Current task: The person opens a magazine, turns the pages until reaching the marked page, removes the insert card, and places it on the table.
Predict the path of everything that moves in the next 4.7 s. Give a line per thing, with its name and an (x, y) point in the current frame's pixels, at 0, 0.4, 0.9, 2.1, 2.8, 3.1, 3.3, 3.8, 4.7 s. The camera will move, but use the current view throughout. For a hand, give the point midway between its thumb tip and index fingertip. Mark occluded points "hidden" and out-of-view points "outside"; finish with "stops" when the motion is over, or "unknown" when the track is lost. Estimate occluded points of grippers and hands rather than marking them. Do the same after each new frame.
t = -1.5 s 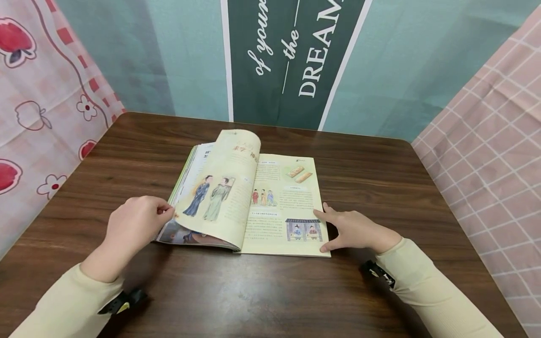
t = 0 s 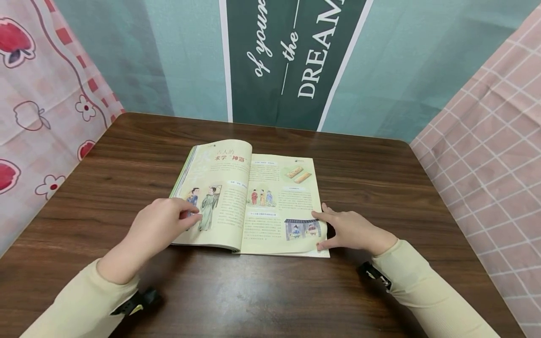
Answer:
left hand: (202, 220) (226, 217) (285, 208) (325, 215) (286, 197) (254, 192) (224, 194) (176, 223) (172, 229)
right hand: (322, 232) (326, 220) (322, 220) (323, 217) (326, 211) (324, 218) (324, 223) (325, 232) (322, 232)

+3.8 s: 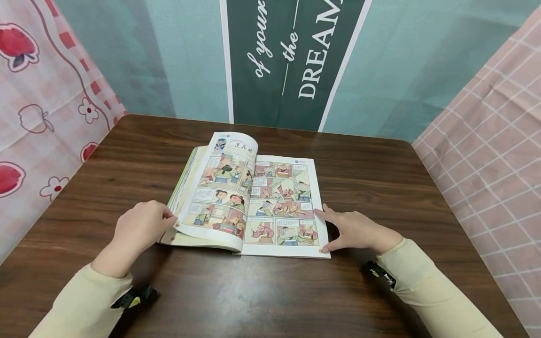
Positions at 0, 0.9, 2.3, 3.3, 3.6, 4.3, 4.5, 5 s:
left hand: (176, 224) (173, 230) (325, 213) (303, 201) (285, 202) (207, 198) (184, 204) (168, 230)
right hand: (325, 233) (323, 233) (323, 219) (325, 209) (326, 212) (325, 228) stops

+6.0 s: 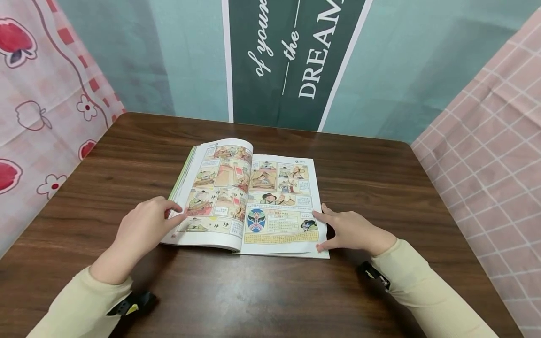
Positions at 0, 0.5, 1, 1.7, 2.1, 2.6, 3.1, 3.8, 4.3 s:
left hand: (186, 216) (232, 216) (307, 215) (318, 213) (289, 202) (228, 192) (178, 210) (163, 239) (187, 208)
right hand: (322, 233) (326, 220) (322, 219) (321, 217) (324, 212) (323, 229) (325, 234) (323, 233) (327, 219)

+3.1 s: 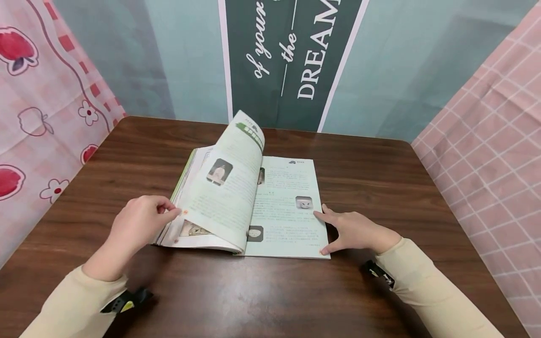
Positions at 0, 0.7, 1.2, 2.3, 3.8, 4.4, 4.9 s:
left hand: (179, 213) (165, 241) (188, 211) (321, 211) (186, 213) (166, 241) (182, 222)
right hand: (325, 234) (323, 233) (326, 219) (327, 221) (324, 233) (324, 235) (322, 226)

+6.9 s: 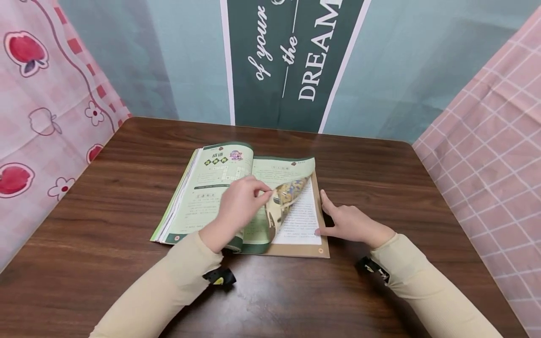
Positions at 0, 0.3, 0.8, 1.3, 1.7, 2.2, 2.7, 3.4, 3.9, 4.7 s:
left hand: (276, 194) (239, 186) (196, 194) (177, 219) (174, 228) (169, 237) (168, 242) (211, 210) (285, 208) (320, 210)
right hand: (325, 212) (324, 217) (323, 226) (322, 234) (323, 236) (324, 236) (323, 235) (324, 222) (323, 218) (321, 213)

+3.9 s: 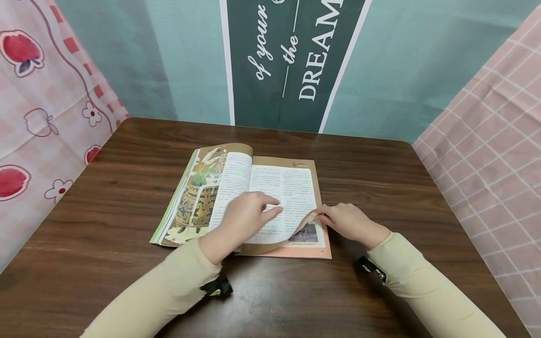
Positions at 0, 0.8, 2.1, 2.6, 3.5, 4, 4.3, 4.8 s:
left hand: (286, 209) (322, 211) (182, 213) (169, 238) (187, 225) (262, 214) (312, 214) (316, 210)
right hand: (324, 218) (323, 213) (324, 228) (324, 234) (327, 223) (328, 223) (328, 223) (323, 218)

